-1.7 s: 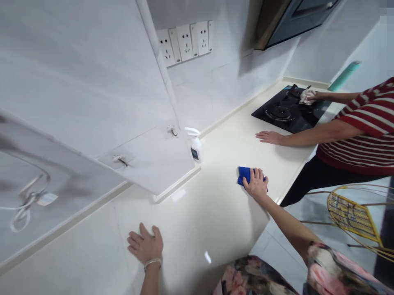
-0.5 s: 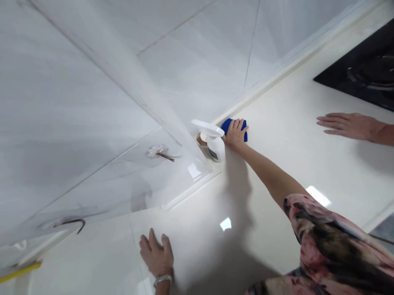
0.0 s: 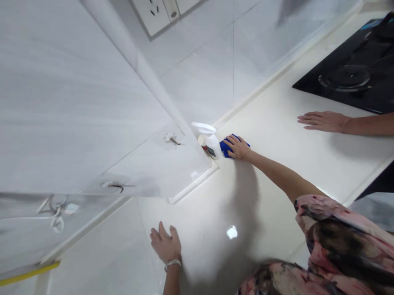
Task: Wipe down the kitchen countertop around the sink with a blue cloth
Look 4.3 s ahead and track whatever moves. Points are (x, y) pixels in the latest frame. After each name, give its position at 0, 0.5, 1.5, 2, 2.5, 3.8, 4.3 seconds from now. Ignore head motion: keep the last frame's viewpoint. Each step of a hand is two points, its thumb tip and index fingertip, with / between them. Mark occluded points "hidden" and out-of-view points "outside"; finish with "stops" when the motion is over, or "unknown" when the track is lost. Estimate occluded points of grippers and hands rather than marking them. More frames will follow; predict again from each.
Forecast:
blue cloth: (231, 146) (235, 189) (240, 239) (240, 240) (239, 249) (218, 249) (193, 227)
left hand: (170, 228)/(160, 224) (171, 226)/(160, 222) (239, 259)/(232, 237) (238, 257)/(224, 239) (232, 266)/(223, 243) (205, 272)/(204, 264) (170, 252)/(172, 245)
right hand: (227, 151)/(224, 142) (231, 194)/(230, 178) (253, 257)/(241, 239) (248, 243)/(242, 234) (253, 259)/(246, 251) (236, 243)/(243, 238) (219, 218)/(223, 209)

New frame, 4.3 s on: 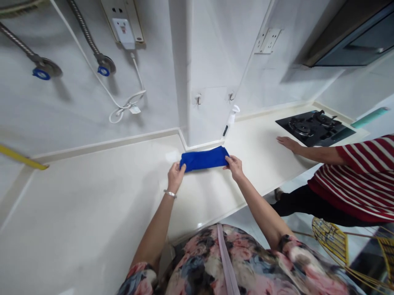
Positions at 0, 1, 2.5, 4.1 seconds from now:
blue cloth: (204, 159) (175, 177) (232, 185) (244, 190)
left hand: (186, 166)/(184, 167) (148, 176)/(136, 172) (146, 175)/(135, 172) unknown
right hand: (225, 156)/(224, 159) (175, 178)/(172, 167) (233, 183)/(233, 173) (247, 187)/(249, 178)

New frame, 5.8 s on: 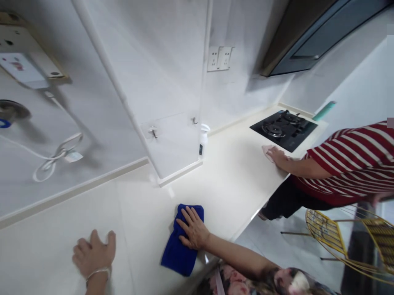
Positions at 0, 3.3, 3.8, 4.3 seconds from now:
blue cloth: (184, 239) (188, 191) (209, 224) (255, 193)
left hand: (111, 233)/(95, 232) (107, 248)/(89, 249) unknown
right hand: (178, 241)/(176, 220) (177, 191)/(181, 180) (202, 236)/(194, 220) (247, 189)/(249, 182)

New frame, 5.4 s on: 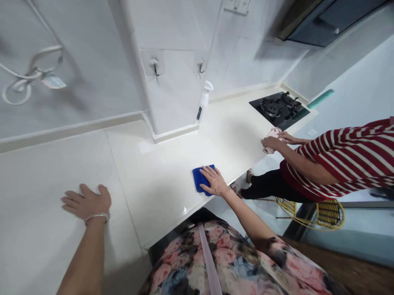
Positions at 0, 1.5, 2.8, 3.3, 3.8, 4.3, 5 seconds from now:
blue cloth: (204, 179) (198, 143) (193, 183) (191, 181) (177, 188) (179, 188) (182, 188)
left hand: (101, 186)/(83, 187) (99, 189)/(81, 188) (177, 193)/(170, 181) (186, 183)/(181, 174) (160, 193)/(157, 186) (159, 189)/(159, 184) (166, 186)/(167, 180)
right hand: (202, 185)/(200, 171) (196, 142)/(199, 137) (205, 178)/(202, 168) (196, 183)/(202, 167) (193, 181)/(188, 173) (191, 176)/(190, 172) (200, 177)/(198, 166)

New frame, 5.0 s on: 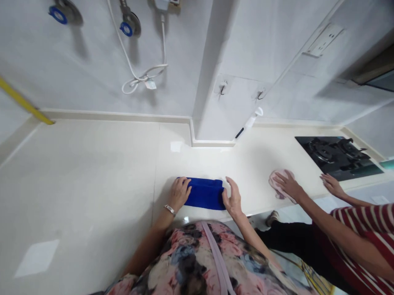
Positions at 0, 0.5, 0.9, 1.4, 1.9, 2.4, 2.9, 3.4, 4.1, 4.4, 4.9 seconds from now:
blue cloth: (203, 193) (202, 193) (202, 193) (203, 194) (201, 191) (199, 192) (197, 189) (192, 189) (253, 188) (224, 179) (206, 182)
left hand: (190, 186)/(192, 180) (189, 186)/(191, 183) (190, 187)/(194, 182) (191, 190)/(192, 189) (182, 184)/(182, 180) (182, 183)/(181, 182) (173, 181)/(169, 176) (169, 182)/(172, 178) (173, 183)/(176, 181) stops
right hand: (224, 190)/(225, 179) (216, 195)/(213, 184) (217, 198)/(211, 194) (223, 198)/(219, 196) (221, 180)/(222, 176) (215, 188)/(217, 187) (208, 183)/(210, 176) (180, 199)/(174, 186) (245, 183)/(253, 178) (213, 181)/(218, 169) (196, 189)/(196, 173)

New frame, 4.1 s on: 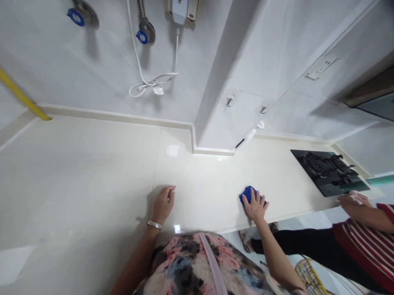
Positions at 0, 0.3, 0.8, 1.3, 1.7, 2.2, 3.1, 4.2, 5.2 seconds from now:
blue cloth: (250, 198) (223, 188) (205, 190) (204, 190) (221, 185) (248, 196) (171, 140) (183, 191) outside
left hand: (172, 191)/(174, 188) (172, 190)/(175, 188) (172, 191)/(174, 189) (172, 191)/(175, 188) (172, 192)/(175, 190) (150, 165)/(143, 158) (152, 168)/(143, 160) (169, 174)/(163, 165) outside
right hand: (243, 193)/(250, 188) (212, 189)/(217, 177) (194, 197)/(195, 181) (193, 197)/(195, 181) (213, 189)/(214, 177) (244, 193)/(251, 186) (163, 140)/(169, 133) (218, 200)/(219, 188) (228, 215)/(229, 200)

